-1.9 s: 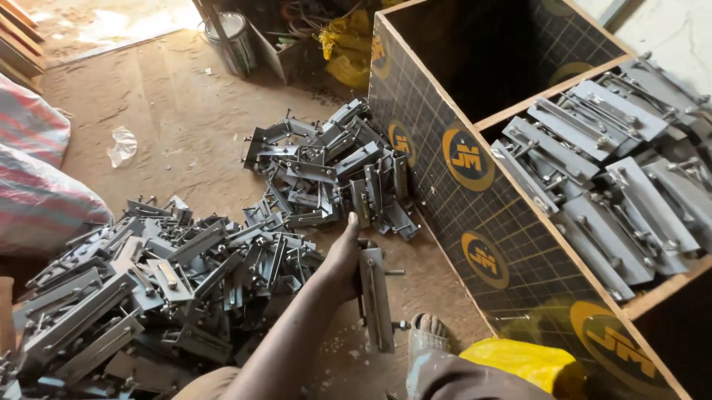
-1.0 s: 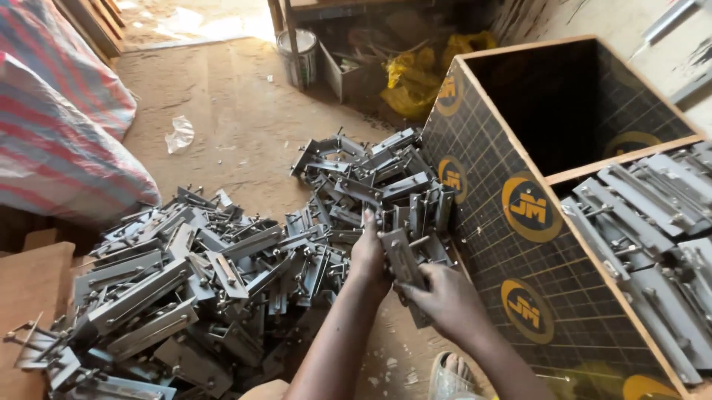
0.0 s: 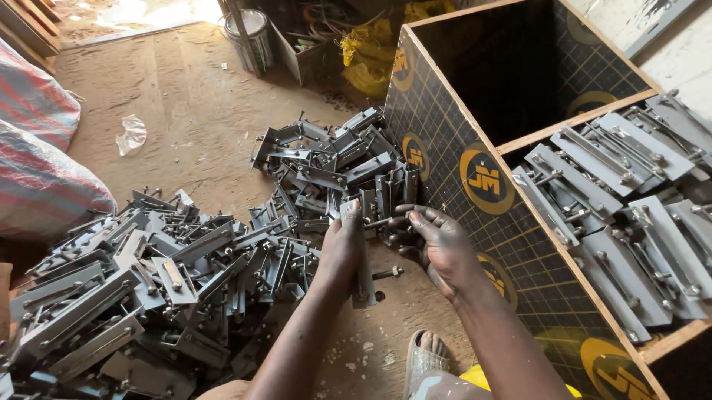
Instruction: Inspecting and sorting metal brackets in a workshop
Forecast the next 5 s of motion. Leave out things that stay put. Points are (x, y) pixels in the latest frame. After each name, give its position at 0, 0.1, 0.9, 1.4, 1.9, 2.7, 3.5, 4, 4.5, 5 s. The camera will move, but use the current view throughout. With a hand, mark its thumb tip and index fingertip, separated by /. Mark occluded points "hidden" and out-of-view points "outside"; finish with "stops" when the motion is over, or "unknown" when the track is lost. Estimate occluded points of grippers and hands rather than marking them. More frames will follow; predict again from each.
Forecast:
grey metal angle bracket with bolts: (358, 253) (360, 254) (363, 255) (363, 254) (364, 251) (359, 250) (354, 248) (357, 248) (353, 241) (333, 230)
left hand: (363, 201)/(370, 225) (364, 201)/(370, 224) (369, 200)/(366, 218) (372, 200)/(360, 214) (374, 198)/(365, 211) (369, 196)/(364, 211) (365, 193)/(361, 206) (367, 194)/(363, 207) (327, 192)/(364, 205) (286, 196)/(336, 192)
right hand: (411, 214)/(401, 210) (411, 213)/(400, 209) (398, 219)/(397, 209) (394, 223)/(395, 217) (397, 211)/(397, 216) (390, 219)/(388, 216) (388, 222)/(391, 200) (401, 207)/(400, 223) (410, 234)/(406, 214) (391, 225)/(377, 221)

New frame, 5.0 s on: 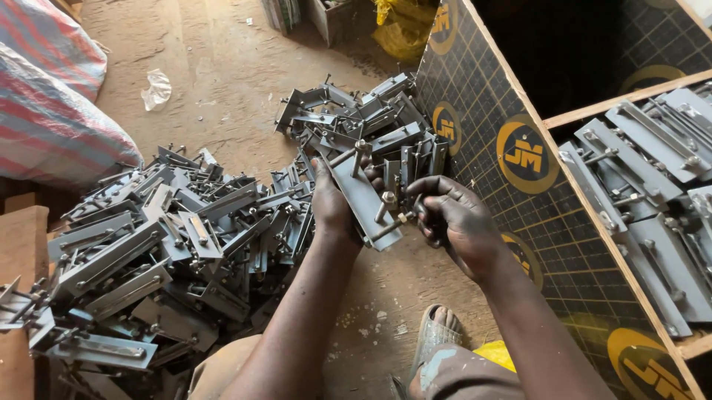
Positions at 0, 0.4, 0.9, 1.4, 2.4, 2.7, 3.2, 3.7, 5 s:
grey metal angle bracket with bolts: (362, 198) (359, 195) (360, 196) (362, 202) (361, 203) (362, 200) (366, 204) (369, 208) (380, 217)
left hand: (315, 159)/(367, 159) (306, 156)/(360, 156) (314, 153)/(363, 160) (326, 147)/(363, 162) (335, 143)/(366, 158) (332, 142)/(363, 158) (343, 144)/(374, 159) (358, 148)/(379, 167) (386, 157)/(397, 186)
right hand: (425, 196)/(410, 191) (392, 208)/(393, 218) (390, 216)/(383, 194) (394, 219)/(396, 215) (383, 218)/(400, 224) (388, 224)/(399, 221) (384, 215)/(406, 226) (404, 203)/(416, 184) (412, 188)/(427, 207)

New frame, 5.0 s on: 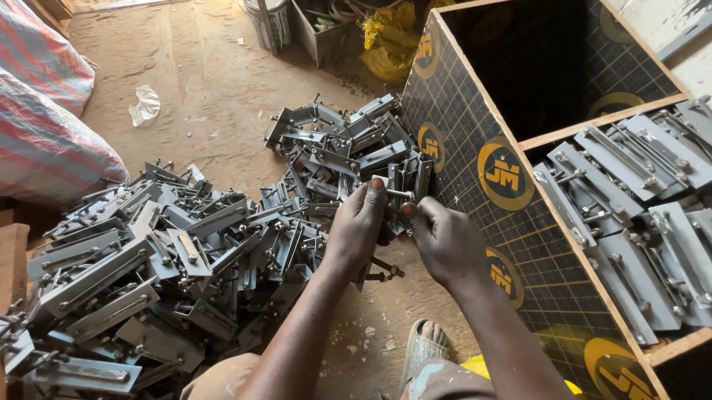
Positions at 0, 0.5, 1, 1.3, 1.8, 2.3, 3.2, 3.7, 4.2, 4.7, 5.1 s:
grey metal angle bracket with bolts: (369, 236) (370, 237) (387, 239) (388, 247) (383, 254) (385, 257) (389, 249) (387, 248) (393, 250) (394, 254) (391, 246)
left hand: (375, 179)/(385, 206) (373, 180)/(385, 206) (370, 183)/(405, 209) (375, 190)/(411, 220) (376, 189)/(409, 227) (382, 195)/(418, 230) (386, 194)/(417, 230) (383, 188)/(417, 229) (387, 192)/(417, 226) (385, 190)/(430, 225) (383, 189)/(420, 212)
right hand: (399, 208)/(413, 226) (401, 217)/(415, 223) (399, 219)/(407, 196) (408, 218)/(421, 202) (417, 208)/(419, 203) (416, 211)/(416, 205) (417, 210)/(417, 194) (418, 208)/(417, 201) (421, 209)/(421, 196) (426, 211)/(413, 197) (432, 202)/(422, 195)

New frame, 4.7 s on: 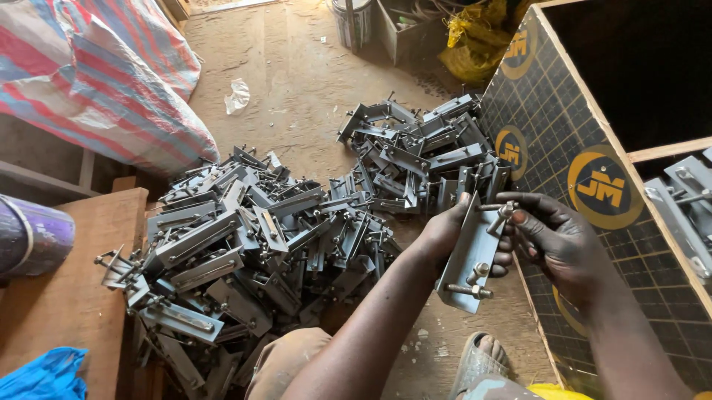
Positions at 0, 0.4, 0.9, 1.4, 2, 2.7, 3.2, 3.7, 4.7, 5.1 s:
grey metal angle bracket with bolts: (472, 254) (468, 247) (472, 248) (471, 250) (474, 252) (475, 252) (470, 239) (473, 247) (414, 216) (199, 244)
left hand: (465, 188)/(513, 230) (463, 187)/(502, 215) (475, 192)/(504, 220) (472, 196)/(503, 221) (472, 199)/(506, 222) (470, 200)/(508, 220) (452, 189)/(493, 210) (469, 193)/(503, 217) (381, 167)/(405, 182) (214, 204)/(215, 210)
right hand: (516, 214)/(501, 198) (523, 205)/(512, 196) (524, 202)/(513, 181) (505, 206)/(503, 190) (510, 203)/(508, 197) (503, 202)/(504, 198) (510, 196)/(521, 186) (501, 204)/(501, 191) (496, 194)/(502, 207) (471, 195)/(469, 200)

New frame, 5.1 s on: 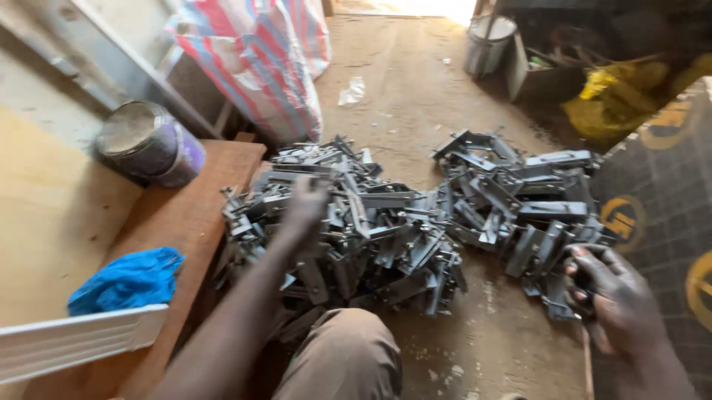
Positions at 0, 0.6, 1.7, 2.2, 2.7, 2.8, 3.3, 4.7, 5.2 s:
grey metal angle bracket with bolts: (306, 206) (268, 219) stops
grey metal angle bracket with bolts: (556, 297) (556, 297) (561, 290) (556, 303) (554, 281) (583, 263) (559, 229) (565, 264) (573, 263)
left hand: (329, 178)/(325, 183) (607, 358)/(595, 340) (547, 248)/(539, 263) (557, 257)/(546, 271) (559, 229)/(553, 240) (552, 220)/(542, 233) (558, 205)/(568, 236) (560, 234)/(573, 254) (573, 234)/(577, 263)
right hand: (578, 251)/(573, 255) (689, 282)/(683, 287) (542, 306)/(554, 301) (546, 312)/(529, 322) (553, 291)/(560, 293) (575, 293)/(580, 288) (573, 263)/(576, 247) (547, 268)/(561, 256) (556, 267)/(552, 259)

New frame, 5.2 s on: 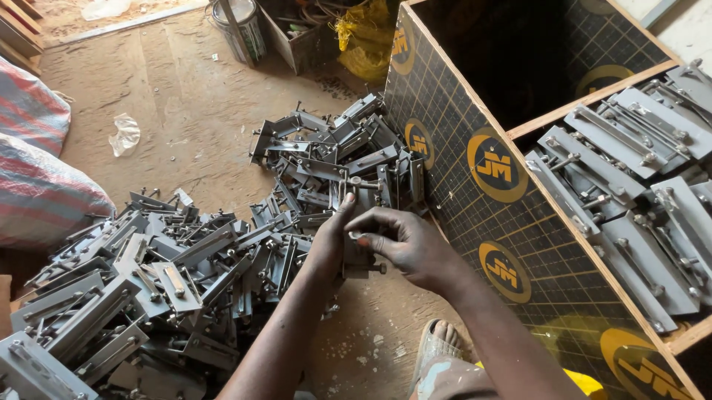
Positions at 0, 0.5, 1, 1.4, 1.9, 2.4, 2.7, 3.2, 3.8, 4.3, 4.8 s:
grey metal angle bracket with bolts: (358, 231) (356, 231) (351, 228) (347, 222) (343, 217) (330, 208) (333, 211) (330, 207) (334, 210) (343, 214) (347, 218)
left hand: (356, 196)/(379, 214) (350, 196)/(367, 205) (339, 189)/(359, 206) (345, 187)/(351, 194) (349, 191)/(340, 193) (334, 183)/(325, 183) (338, 187)/(328, 188) (333, 184)/(326, 187) (335, 186)/(332, 191) (331, 187)/(339, 193) (327, 190)/(345, 198)
right hand: (352, 239)/(348, 232) (352, 240)/(346, 237) (350, 238)/(339, 231) (350, 232)/(361, 237) (361, 240)/(373, 236) (353, 235)/(366, 230) (350, 232)/(372, 240) (354, 233)/(364, 229) (353, 233)/(365, 230) (369, 231)/(375, 224) (363, 232)/(364, 215)

